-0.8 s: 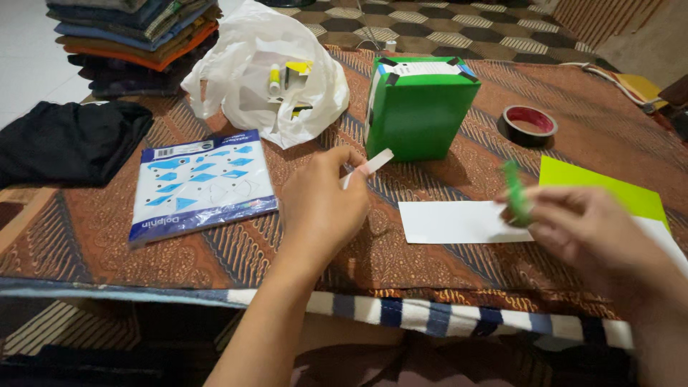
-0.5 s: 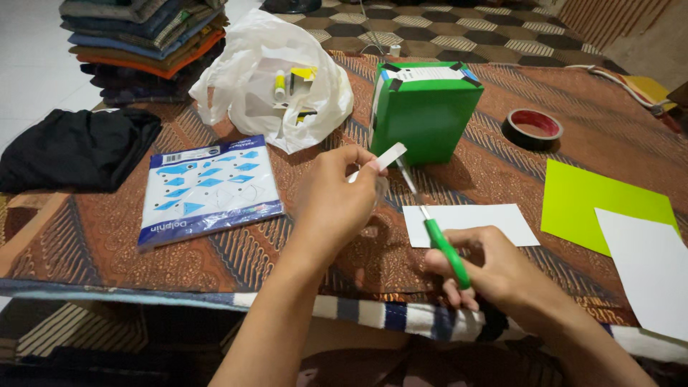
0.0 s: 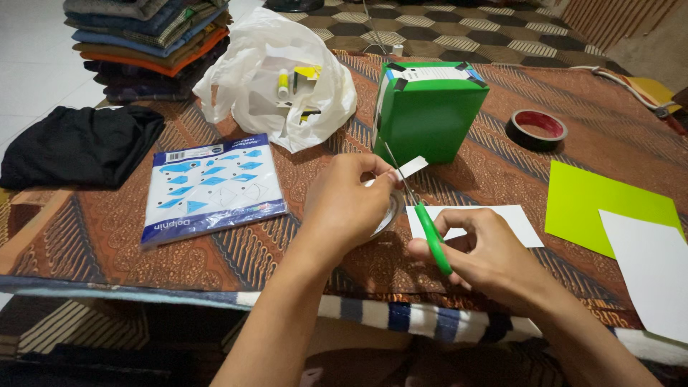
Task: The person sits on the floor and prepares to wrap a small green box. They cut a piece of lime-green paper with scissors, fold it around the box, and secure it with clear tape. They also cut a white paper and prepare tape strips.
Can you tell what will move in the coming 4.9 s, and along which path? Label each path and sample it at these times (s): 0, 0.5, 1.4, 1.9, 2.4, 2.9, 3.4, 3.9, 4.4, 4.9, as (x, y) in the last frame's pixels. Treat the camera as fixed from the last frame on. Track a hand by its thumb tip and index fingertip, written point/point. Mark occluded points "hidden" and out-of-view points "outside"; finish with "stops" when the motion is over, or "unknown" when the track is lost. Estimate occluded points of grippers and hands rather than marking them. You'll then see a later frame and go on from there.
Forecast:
green-handled scissors: (419, 207) (417, 205) (426, 208) (440, 214) (529, 171) (523, 175) (515, 181) stops
white tape roll: (382, 210) (383, 201) (324, 180) stops
small piece of white tape: hidden hidden (404, 173) (381, 149) (396, 176) (430, 200) (429, 194) (409, 209) stops
left hand: (391, 175)/(390, 180) (391, 169)/(387, 175) (359, 148)/(353, 158) (377, 151)/(381, 157) (395, 180)/(395, 179) (424, 203)/(427, 198) (388, 208)/(391, 199) (401, 225)/(402, 219) stops
right hand: (407, 246)/(431, 261) (409, 248)/(432, 261) (433, 245)/(463, 241) (459, 256)/(486, 235) (552, 197)/(571, 171) (439, 199)/(435, 189) (445, 191)/(444, 188) (423, 203)/(423, 205) stops

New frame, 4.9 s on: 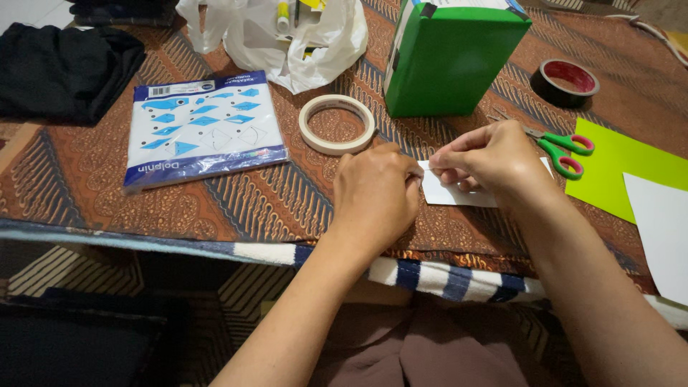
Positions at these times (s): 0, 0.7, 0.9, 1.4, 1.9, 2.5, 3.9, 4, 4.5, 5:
green-handled scissors: (541, 139) (541, 139) (541, 139) (541, 139) (541, 139) (541, 139) (552, 137) (556, 139) (507, 172) (468, 167)
white tape roll: (337, 124) (337, 124) (337, 124) (337, 124) (367, 121) (392, 139) hidden hidden hidden hidden
left hand: (415, 181)/(417, 175) (421, 176)/(410, 181) (417, 179)/(412, 181) (417, 171)/(415, 168) (369, 148)/(363, 136) (394, 147)/(391, 115) (418, 123)/(408, 124) (418, 124)/(406, 126) (426, 111)/(414, 116) (427, 107)/(424, 121)
right hand: (437, 162)/(439, 164) (430, 165)/(437, 168) (433, 163)/(452, 144) (445, 163)/(467, 160) (416, 149)/(424, 102) (436, 135)/(439, 134) (566, 161)/(597, 163) (572, 164)/(597, 163) (511, 208)/(503, 234) (479, 206)/(474, 235)

